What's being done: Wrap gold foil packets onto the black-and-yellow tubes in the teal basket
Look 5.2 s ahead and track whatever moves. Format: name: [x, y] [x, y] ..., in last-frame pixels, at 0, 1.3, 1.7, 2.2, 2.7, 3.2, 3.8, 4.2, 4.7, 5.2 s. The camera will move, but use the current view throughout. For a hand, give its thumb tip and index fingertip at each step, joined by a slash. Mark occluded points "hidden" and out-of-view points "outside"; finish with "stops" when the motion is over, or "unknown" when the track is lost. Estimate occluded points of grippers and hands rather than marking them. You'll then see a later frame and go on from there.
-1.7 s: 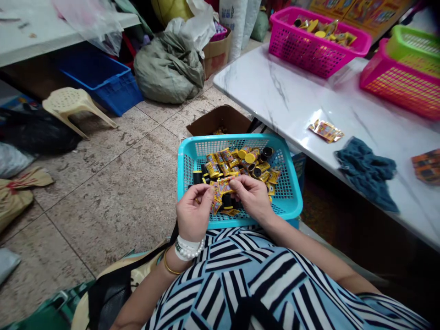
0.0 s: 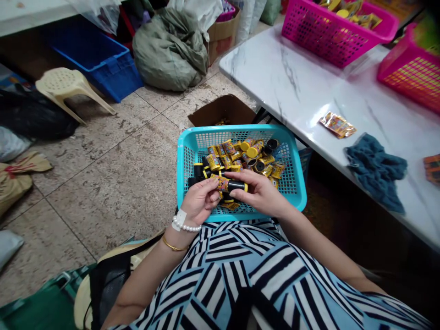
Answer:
gold foil sleeve: [220, 183] [225, 185] [221, 184] [222, 176] [237, 169] [238, 172] [235, 177] [241, 178] [236, 180] [236, 178]
black tube with yellow cap: [237, 186] [236, 188] [233, 186] [233, 178] [241, 170] [241, 172] [237, 177] [242, 178] [237, 180] [237, 177]
left hand: [222, 181]/[222, 182] [222, 180]/[218, 182] [221, 179]/[218, 183] [234, 179]/[226, 173] [247, 166]/[243, 159] [250, 177]/[248, 169] [246, 175]/[241, 172] [245, 179]/[248, 174] [244, 179]/[246, 178] [243, 176]/[239, 177]
right hand: [231, 192]/[224, 175] [224, 195]/[231, 184] [229, 191]/[227, 178] [249, 181]/[241, 164] [252, 177]/[249, 162] [246, 181]/[246, 169] [244, 183]/[243, 175] [246, 180]/[243, 180] [241, 186]/[241, 179] [239, 185]/[239, 173]

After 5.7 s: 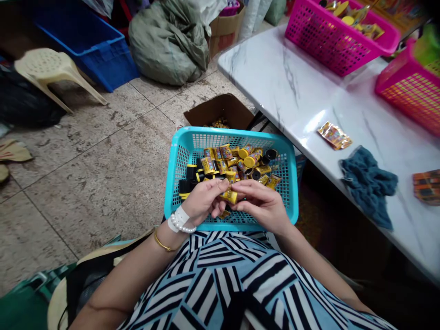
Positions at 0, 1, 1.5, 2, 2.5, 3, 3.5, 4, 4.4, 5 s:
gold foil sleeve: [229, 195] [231, 178] [231, 178] hidden hidden hidden hidden hidden hidden hidden
black tube with yellow cap: [230, 196] [231, 179] [231, 179] hidden hidden hidden hidden hidden hidden hidden
gold foil sleeve: hidden [211, 189] [211, 189] [211, 189] [199, 199] [209, 192] [210, 184] [214, 191] [215, 188] [216, 188]
left hand: [234, 182]/[232, 194] [212, 180]/[214, 185] [201, 178]/[202, 180] [200, 179]/[198, 178] [196, 177]/[193, 176] [208, 184]/[203, 177] [211, 187]/[206, 180] [207, 191]/[209, 197] [208, 190]/[207, 193] [210, 191]/[209, 190]
right hand: [236, 207]/[232, 189] [260, 189]/[258, 182] [221, 197]/[219, 189] [211, 185]/[205, 172] [204, 186]/[204, 184] [214, 182]/[217, 184] [216, 180]/[221, 184] [226, 185]/[227, 196] [225, 189]/[223, 197] [223, 190]/[223, 197]

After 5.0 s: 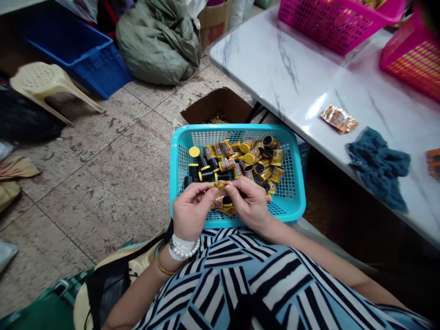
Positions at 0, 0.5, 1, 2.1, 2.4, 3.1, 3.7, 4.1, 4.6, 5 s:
gold foil sleeve: [220, 186] [216, 189] [215, 186] [224, 193] [228, 195] [231, 205] [220, 197] [223, 196] [227, 193] [228, 194]
black tube with yellow cap: hidden [249, 196] [244, 194] [239, 198] [242, 198] [247, 214] [234, 197] [229, 197] stops
left hand: [215, 189]/[214, 188] [217, 186]/[211, 190] [218, 184]/[217, 187] [222, 188]/[225, 191] [224, 190]/[223, 192] [241, 213]/[237, 200] [233, 201]/[229, 193] [228, 191]/[230, 189] [222, 184]/[227, 189] [230, 194]/[229, 189]
right hand: [228, 187]/[228, 194] [257, 173]/[252, 174] [246, 199]/[244, 187] [240, 202]/[231, 197] [242, 203]/[238, 198] [245, 220]/[238, 206] [243, 205]/[239, 191] [238, 206]/[235, 192] [239, 202]/[238, 189] [239, 200]/[236, 187]

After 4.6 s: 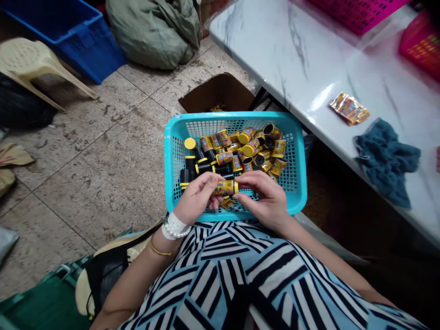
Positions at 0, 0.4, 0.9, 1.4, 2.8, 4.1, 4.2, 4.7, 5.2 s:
gold foil sleeve: [225, 186] [226, 188] [230, 189] [224, 189] [226, 188] [252, 155] stops
black tube with yellow cap: [229, 186] [230, 189] [232, 189] [227, 189] [228, 188] [252, 155] stops
gold foil sleeve: [227, 203] [227, 203] [227, 203] [227, 203] [227, 203] [227, 203] [227, 203] [221, 203] [229, 183]
left hand: [220, 177]/[225, 182] [228, 187]/[227, 182] [229, 186]/[230, 185] [233, 193]/[232, 185] [229, 192]/[231, 184] [210, 172]/[211, 173] [207, 171]/[207, 172] [212, 175]/[211, 177] [230, 187]/[226, 188]
right hand: [237, 196]/[237, 182] [237, 194]/[235, 180] [235, 187]/[232, 185] [233, 198]/[233, 181] [231, 197]/[233, 187] [261, 167]/[256, 156] [249, 180]/[245, 177] [222, 207]/[226, 206] [238, 188]/[236, 189]

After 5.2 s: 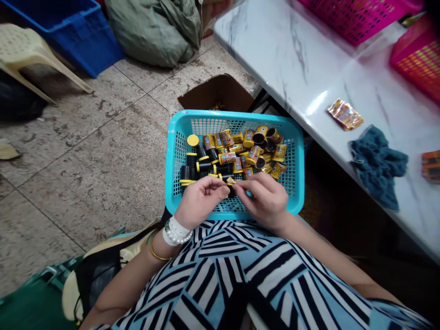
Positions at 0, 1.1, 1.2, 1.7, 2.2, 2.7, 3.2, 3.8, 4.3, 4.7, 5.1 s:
gold foil sleeve: [230, 182] [228, 188] [225, 186] [230, 182] [230, 187] [209, 179] [214, 184] [221, 182] [222, 185] [222, 182] [219, 187]
black tube with yellow cap: hidden hidden hidden hidden hidden hidden [243, 188] [237, 185] [235, 190] [237, 186] [229, 187]
left hand: [231, 186]/[226, 187] [226, 184]/[224, 197] [228, 188]/[223, 195] [218, 181]/[217, 189] [216, 187]/[224, 191] [207, 178]/[207, 180] [215, 181]/[213, 185] [223, 179]/[216, 183] [220, 179]/[218, 182] [216, 174]/[214, 173] [230, 186]/[228, 181]
right hand: [238, 188]/[235, 189] [239, 192]/[228, 192] [239, 192]/[231, 184] [234, 175]/[237, 188] [238, 175]/[240, 194] [240, 181]/[236, 178] [236, 192]/[236, 181] [237, 195]/[237, 179] [232, 196]/[232, 184] [229, 195]/[233, 180] [235, 196]/[231, 174]

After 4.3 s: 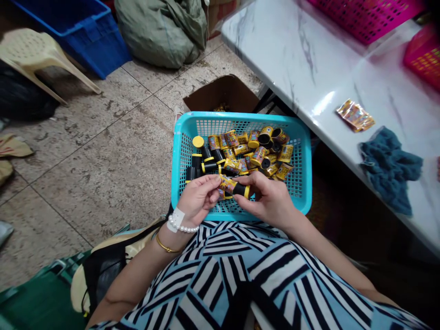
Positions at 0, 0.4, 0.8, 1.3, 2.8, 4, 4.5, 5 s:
gold foil sleeve: [228, 184] [227, 181] [224, 187] [235, 184] [237, 183] [229, 165] [229, 165] hidden
black tube with yellow cap: [240, 190] [242, 186] [234, 187] [238, 185] [239, 184] [228, 165] [228, 165] hidden
left hand: [225, 178]/[223, 182] [222, 174]/[219, 172] [235, 186]/[232, 181] [232, 177]/[233, 180] [236, 177]/[233, 185] [196, 164]/[198, 165] [213, 164]/[208, 164] [221, 174]/[215, 171]
right hand: [237, 196]/[237, 184] [234, 194]/[238, 180] [240, 196]/[237, 174] [245, 195]/[243, 183] [243, 188]/[238, 173] [230, 182]/[228, 179] [215, 191]/[215, 188] [213, 195]/[213, 194]

